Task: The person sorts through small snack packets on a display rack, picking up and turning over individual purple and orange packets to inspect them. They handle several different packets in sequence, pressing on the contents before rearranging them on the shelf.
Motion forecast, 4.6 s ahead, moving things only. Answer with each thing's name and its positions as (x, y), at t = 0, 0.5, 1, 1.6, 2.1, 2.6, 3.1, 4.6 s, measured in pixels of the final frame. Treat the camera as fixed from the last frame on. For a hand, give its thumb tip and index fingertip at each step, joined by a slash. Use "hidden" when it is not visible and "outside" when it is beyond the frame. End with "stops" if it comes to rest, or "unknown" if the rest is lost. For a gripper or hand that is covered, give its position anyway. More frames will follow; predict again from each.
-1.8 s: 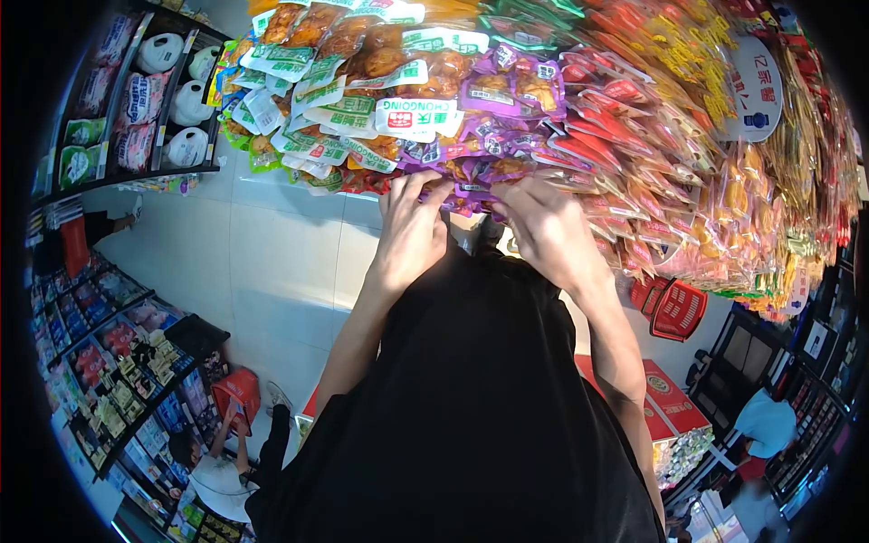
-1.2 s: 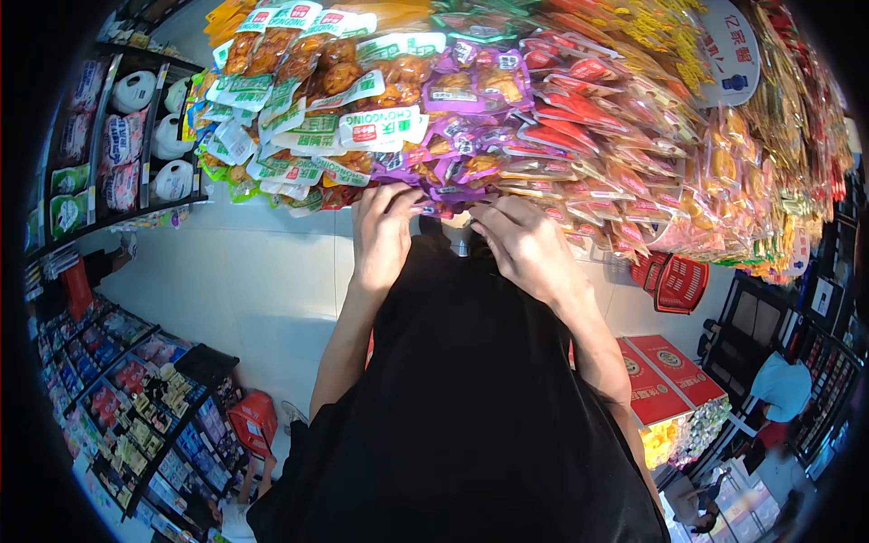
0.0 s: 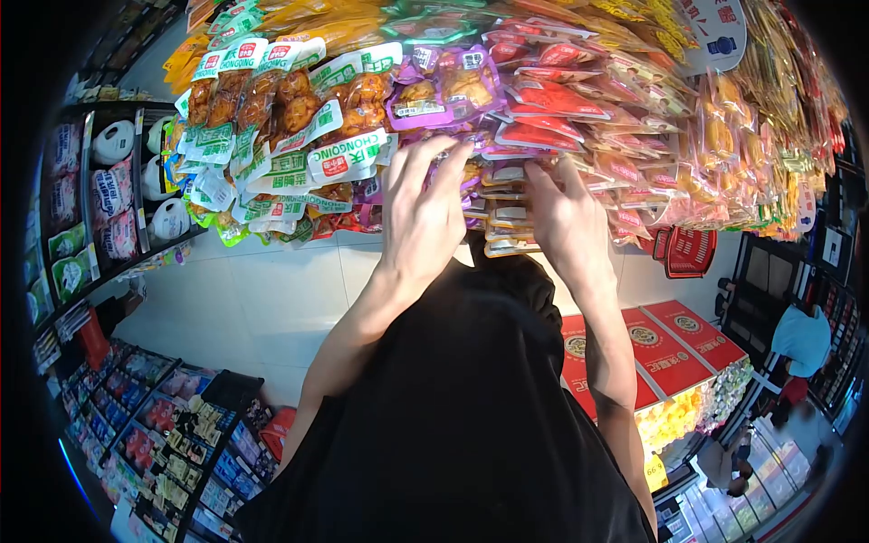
purple snack packet with yellow pieces: hidden hidden (537, 181) (523, 193) (545, 243) (552, 244) (535, 230) (441, 162)
left hand: (455, 174)/(467, 145) (466, 167)/(489, 136) (525, 217)/(510, 175) (512, 243)/(497, 198) (527, 288)/(506, 260) (533, 289)/(514, 254) (516, 277)/(498, 236) (412, 176)/(420, 152)
right hand: (538, 196)/(533, 169) (533, 202)/(541, 176) (552, 203)/(559, 129) (555, 240)/(537, 173) (551, 275)/(532, 233) (546, 279)/(542, 239) (528, 260)/(533, 225) (474, 169)/(461, 150)

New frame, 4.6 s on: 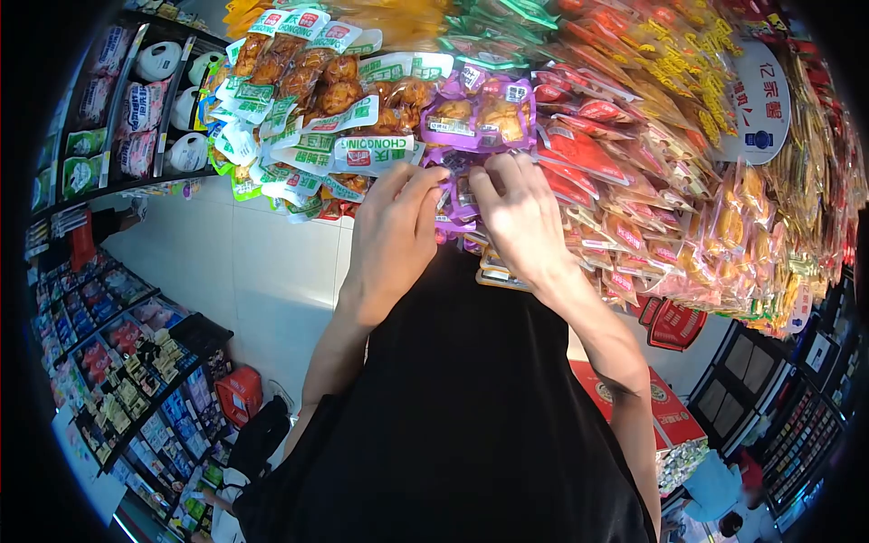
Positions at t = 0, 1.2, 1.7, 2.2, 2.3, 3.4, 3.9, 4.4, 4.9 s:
purple snack packet with golden-brown pieces: (454, 113) (454, 113) (454, 113) (457, 97) (458, 97) (491, 214) (503, 247) (505, 261) (513, 255)
left hand: (429, 190)/(442, 169) (450, 206)/(456, 177) (442, 189)/(464, 156) (431, 148)/(473, 103) (429, 145)/(469, 103) (473, 211)/(470, 195) (490, 227)/(484, 224) (504, 239)/(497, 252) (498, 225)/(497, 256)
right hand: (488, 198)/(481, 177) (486, 194)/(486, 182) (487, 193)/(483, 180) (488, 188)/(488, 176) (488, 187)/(487, 175) (546, 201)/(538, 203) (544, 240)/(517, 265) (542, 253)/(528, 276) (561, 233)/(545, 272)

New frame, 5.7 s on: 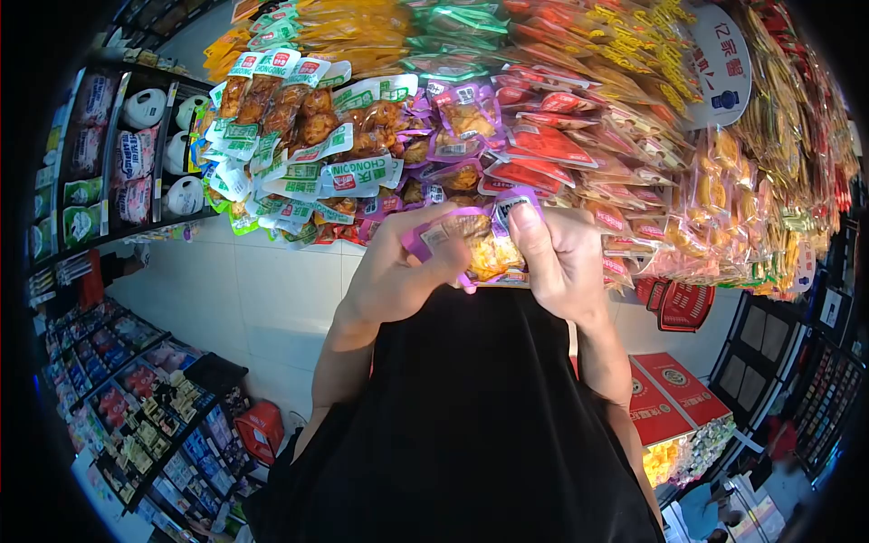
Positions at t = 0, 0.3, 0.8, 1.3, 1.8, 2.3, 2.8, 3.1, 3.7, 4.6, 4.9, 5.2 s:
purple snack packet with golden-brown pieces: (481, 244) (475, 234) (474, 237) (477, 264) (483, 266) (481, 263) (478, 258) (477, 257) (475, 218) (472, 190) (480, 161) (450, 109)
left hand: (462, 228)/(474, 228) (481, 247)/(493, 232) (478, 256)/(483, 249) (471, 289)/(474, 270) (480, 295)/(481, 268) (486, 282)/(494, 263) (480, 276)/(491, 268) (479, 272)/(491, 268) (480, 246)/(474, 211) (460, 209)/(465, 176) (452, 210)/(448, 170) (437, 211)/(434, 185)
right hand: (510, 211)/(523, 256) (502, 205)/(507, 243) (474, 264)/(487, 259) (477, 297)/(484, 267) (489, 294)/(483, 274) (495, 285)/(481, 271) (490, 280)/(478, 269) (490, 279)/(479, 269) (486, 255)/(490, 229) (499, 212)/(484, 174) (517, 193)/(494, 150) (447, 130)/(436, 96)

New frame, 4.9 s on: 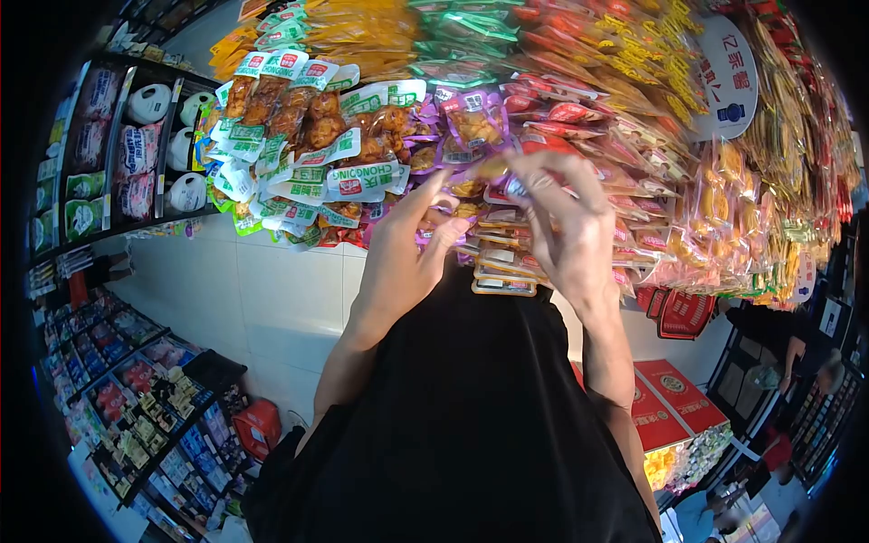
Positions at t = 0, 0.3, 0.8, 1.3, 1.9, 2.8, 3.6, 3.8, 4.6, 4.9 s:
purple snack packet with golden-brown pieces: (486, 168) (455, 116) (430, 129) (442, 132) stops
red-orange snack packet with white edges: hidden hidden hidden hidden hidden hidden (564, 144) (540, 192) (548, 139) (571, 128)
left hand: (459, 219)/(455, 179) (443, 219)/(441, 193) (420, 223)/(417, 209) (416, 232)/(417, 219) (417, 233)/(418, 221) (436, 230)/(458, 208) (481, 197)/(447, 136) (486, 219)/(476, 152) (482, 184)/(486, 154) (528, 164)/(531, 137)
right hand: (523, 204)/(502, 161) (456, 140)/(446, 105) (431, 175)/(414, 157) (350, 170)/(325, 149) (484, 140)/(468, 109) (456, 162)/(438, 120) (610, 147)/(609, 138) (611, 154)/(587, 145) (554, 185)/(558, 142) (598, 150)/(596, 121)

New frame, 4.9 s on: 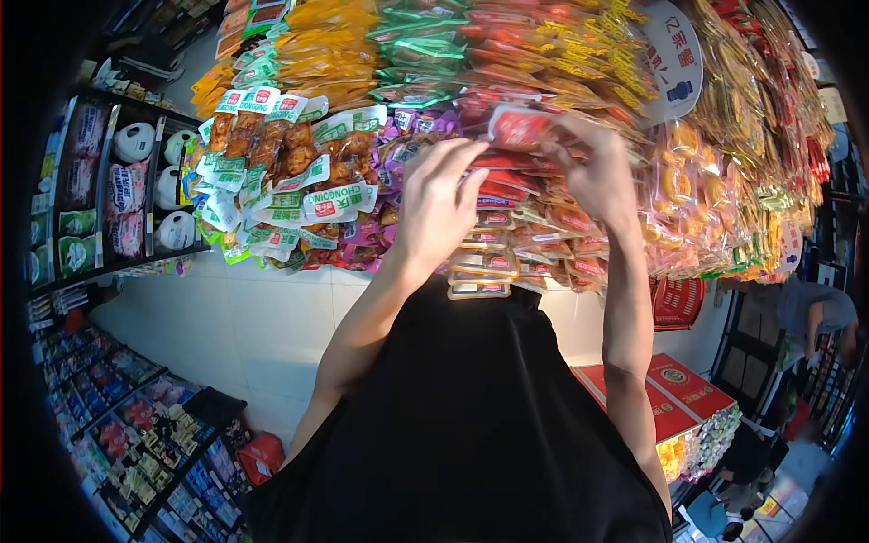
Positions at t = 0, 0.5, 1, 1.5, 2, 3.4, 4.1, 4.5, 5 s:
red-orange snack packet with white edges: (519, 130) (537, 129) (535, 135) (538, 132) (520, 148) (517, 167) hidden hidden hidden
purple snack packet with brown pieces: hidden hidden hidden hidden hidden (476, 127) (453, 125) (474, 120) (463, 138)
left hand: (480, 168)/(480, 144) (490, 183)/(491, 176) (480, 157)/(480, 153) (480, 140)/(487, 126) (486, 189)/(494, 169) (460, 126)/(462, 115) (432, 115)/(435, 115) (463, 142)/(451, 113) (459, 193)/(439, 141)
right hand: (546, 147)/(541, 121) (563, 154)/(557, 132) (577, 164)/(566, 135) (575, 158)/(572, 137) (555, 165)/(552, 138) (539, 196)/(521, 139) (483, 163)/(503, 105) (479, 156)/(493, 112) (473, 149)/(485, 109)

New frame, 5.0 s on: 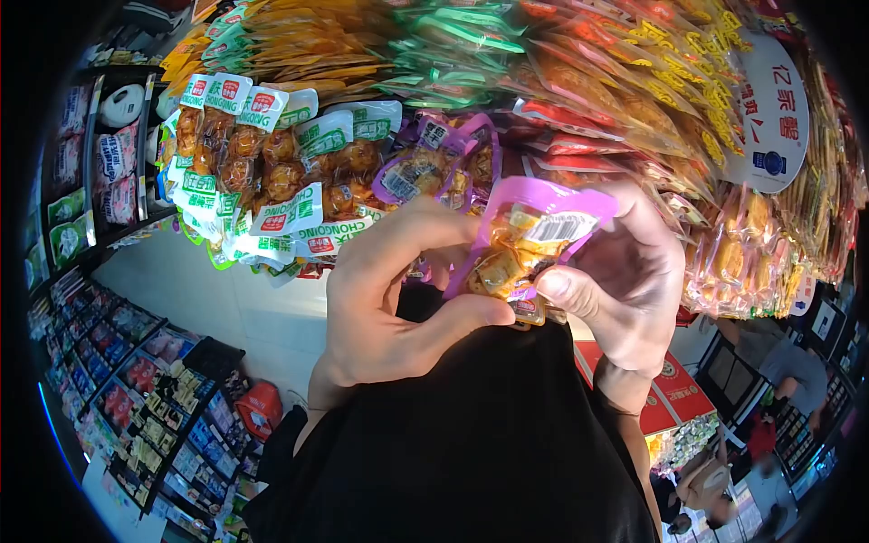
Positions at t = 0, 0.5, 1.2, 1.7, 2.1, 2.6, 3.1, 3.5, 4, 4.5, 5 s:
red-orange snack packet with white edges: hidden (563, 227) (563, 227) (563, 227) (563, 227) (563, 227) (563, 227) (563, 227) (568, 218) (566, 206) hidden
purple snack packet with brown pieces: (523, 247) (520, 295) (513, 325) (505, 344) (499, 330) (503, 266) (458, 274) (412, 199) (418, 136) stops
left hand: (502, 316)/(485, 236) (476, 331)/(468, 250) (457, 410)/(445, 329) (442, 402)/(447, 350) (445, 351)/(456, 311) (434, 320)/(449, 174) (446, 267)/(446, 188) (388, 193)/(374, 160) (434, 144)/(432, 106) (541, 167)/(551, 145) (529, 169)/(553, 153)
right hand: (538, 289)/(567, 208) (521, 347)/(542, 295) (502, 378)/(534, 321) (486, 413)/(505, 363) (481, 394)/(469, 331) (513, 270)/(531, 245) (507, 278)/(487, 234) (534, 266)/(548, 229) (556, 250)/(584, 194) (577, 226)/(568, 184) (580, 231)/(565, 182)

